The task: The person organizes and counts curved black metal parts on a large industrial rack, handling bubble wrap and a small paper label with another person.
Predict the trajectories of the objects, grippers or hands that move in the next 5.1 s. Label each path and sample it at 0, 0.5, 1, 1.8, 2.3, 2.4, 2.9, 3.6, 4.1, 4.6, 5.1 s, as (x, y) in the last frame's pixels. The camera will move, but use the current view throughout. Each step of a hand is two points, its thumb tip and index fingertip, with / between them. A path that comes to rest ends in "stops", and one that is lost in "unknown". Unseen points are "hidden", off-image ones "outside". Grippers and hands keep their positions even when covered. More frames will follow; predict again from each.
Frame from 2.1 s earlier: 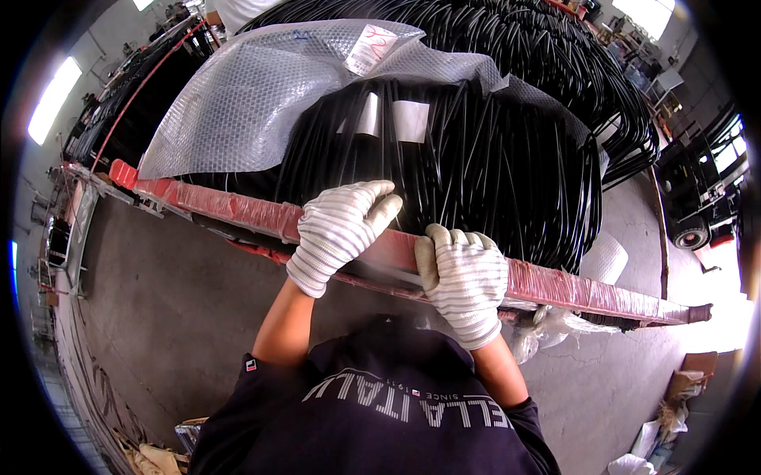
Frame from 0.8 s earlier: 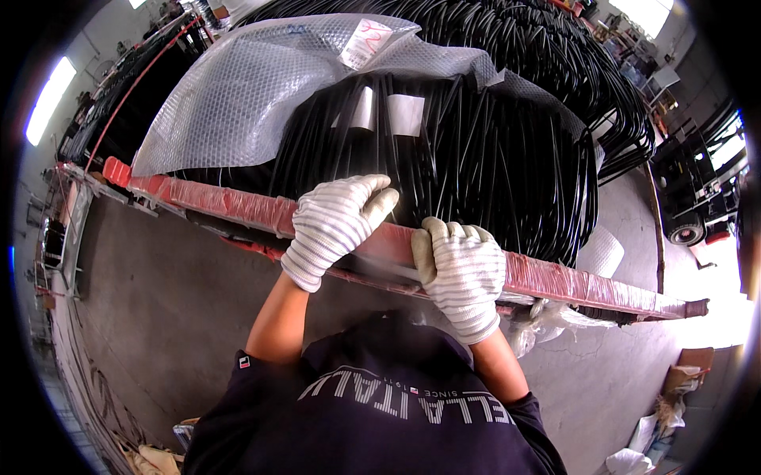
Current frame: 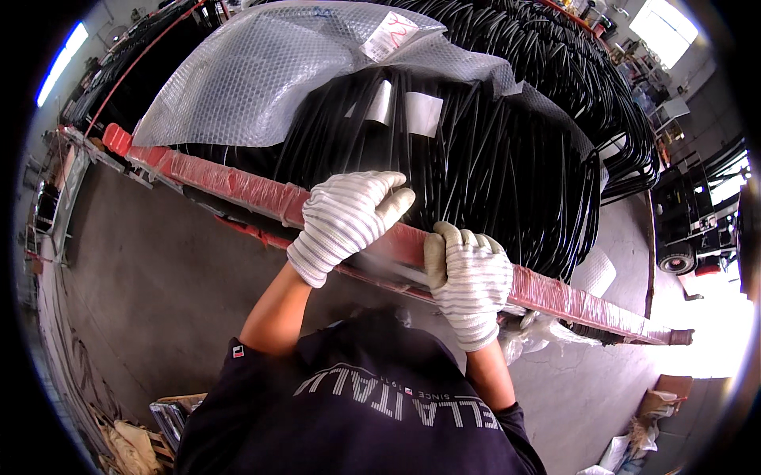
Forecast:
right hand: (431, 234)/(444, 238) (437, 241)/(449, 241) (441, 238)/(444, 237) (427, 242)/(443, 223) (408, 257)/(438, 224) (420, 275)/(442, 229) (516, 283)/(517, 258) (409, 98)/(424, 97) (430, 104)/(435, 111) (438, 105)/(440, 113) (596, 221)/(598, 226)

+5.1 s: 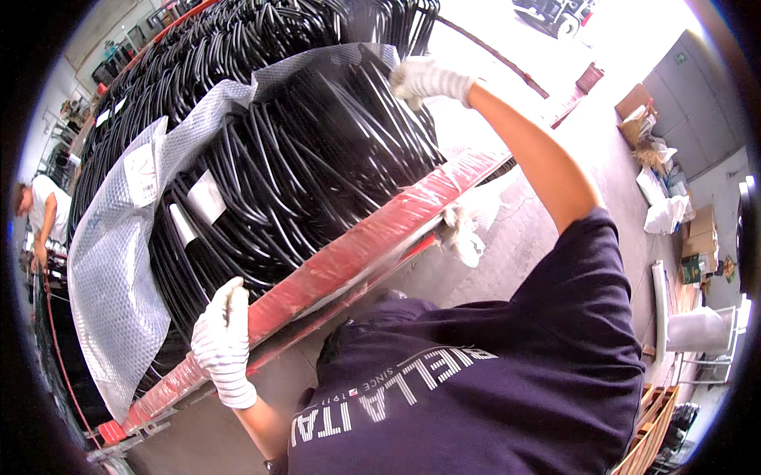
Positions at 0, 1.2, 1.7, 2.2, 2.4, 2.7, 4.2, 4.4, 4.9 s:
left hand: (238, 291)/(235, 282) (211, 292)/(218, 293) outside/(250, 465) outside/(216, 472) (197, 470)/(180, 460) (163, 460)/(148, 450) (133, 399)/(122, 388) stops
right hand: (396, 96)/(403, 96) (327, 277)/(312, 257) (214, 408)/(186, 392) (179, 435)/(158, 424) (158, 428)/(141, 417) (153, 436)/(140, 426) (143, 394)/(129, 372) stops

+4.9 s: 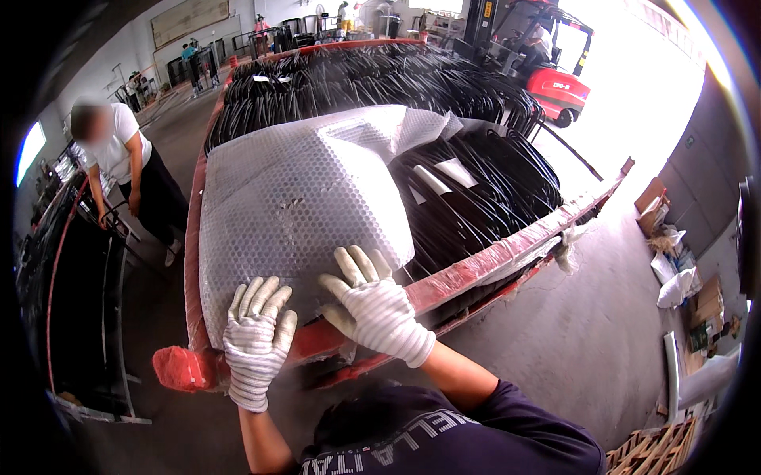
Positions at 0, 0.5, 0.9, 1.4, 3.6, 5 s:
left hand: (289, 315)/(285, 292) (287, 315)/(285, 292) (288, 315)/(286, 292) (290, 315)/(285, 292) (358, 267)/(387, 241) (468, 209)/(438, 203)
right hand: (328, 310)/(327, 275) (327, 312)/(328, 277) (327, 311)/(328, 276) (328, 312)/(329, 277) (439, 235)/(436, 208) (502, 202)/(497, 196)

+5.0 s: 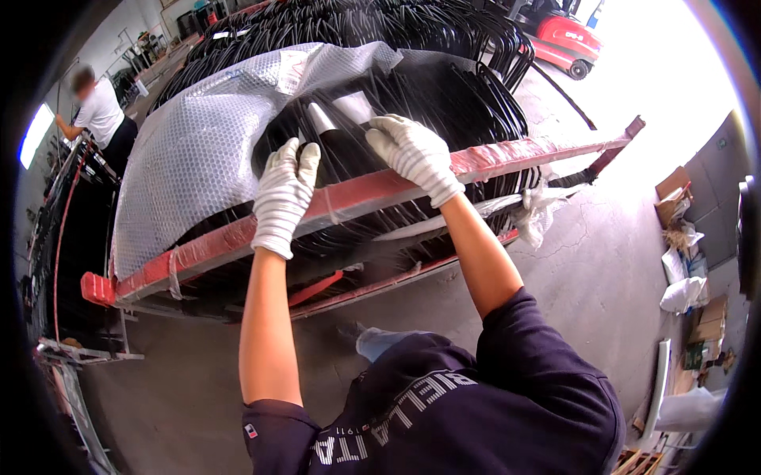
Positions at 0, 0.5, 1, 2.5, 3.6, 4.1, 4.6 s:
left hand: (314, 147)/(294, 141) (305, 157)/(290, 148) (290, 174)/(280, 174) (363, 162)/(329, 135) (379, 169)/(345, 165) (380, 163)/(351, 171) (375, 159)/(342, 129)
right hand: (369, 135)/(375, 129) (391, 111)/(395, 97) (429, 139)/(432, 128) (446, 145)/(445, 127) (459, 158)/(459, 136) (453, 138)/(461, 139) (451, 141)/(448, 105)

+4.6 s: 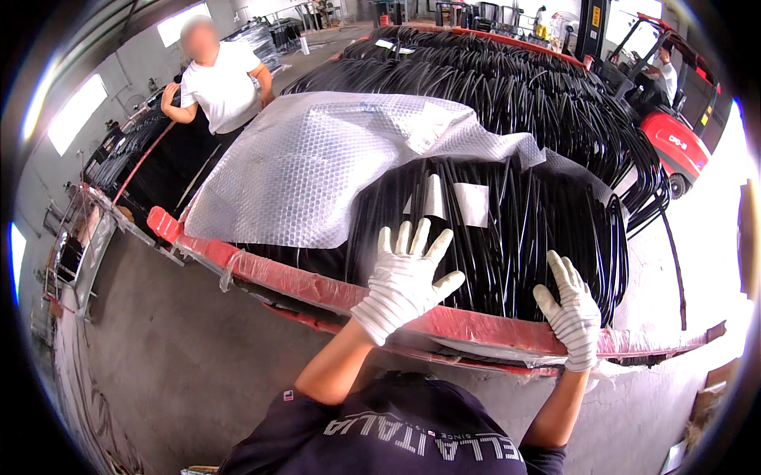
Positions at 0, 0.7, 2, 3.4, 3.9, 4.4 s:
left hand: (457, 278)/(445, 230) (450, 279)/(435, 257) (419, 251)/(408, 194) (454, 289)/(446, 270) (457, 293)/(431, 296) (458, 293)/(432, 299)
right hand: (539, 293)/(557, 254) (536, 292)/(554, 255) (339, 61)/(345, 33) (466, 308)/(477, 289) (454, 254)/(459, 248) (447, 259)/(457, 256)

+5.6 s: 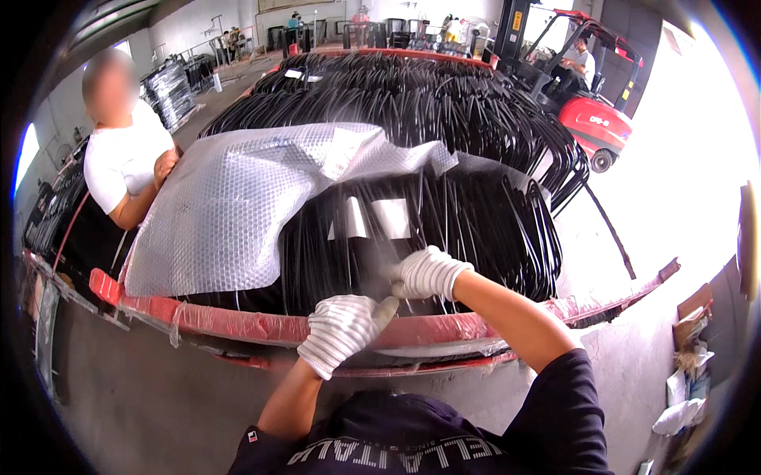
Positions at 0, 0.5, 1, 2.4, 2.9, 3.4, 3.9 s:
left hand: (392, 307)/(363, 318) (397, 303)/(381, 300) (397, 303)/(378, 261) (392, 312)/(365, 315) (378, 308)/(349, 316) (365, 292)/(361, 288) (528, 286)/(519, 245)
right hand: (397, 290)/(388, 269) (398, 284)/(392, 270) (416, 291)/(429, 238) (420, 299)/(425, 257) (518, 282)/(536, 243) (602, 261)/(607, 238) (569, 267)/(569, 257)

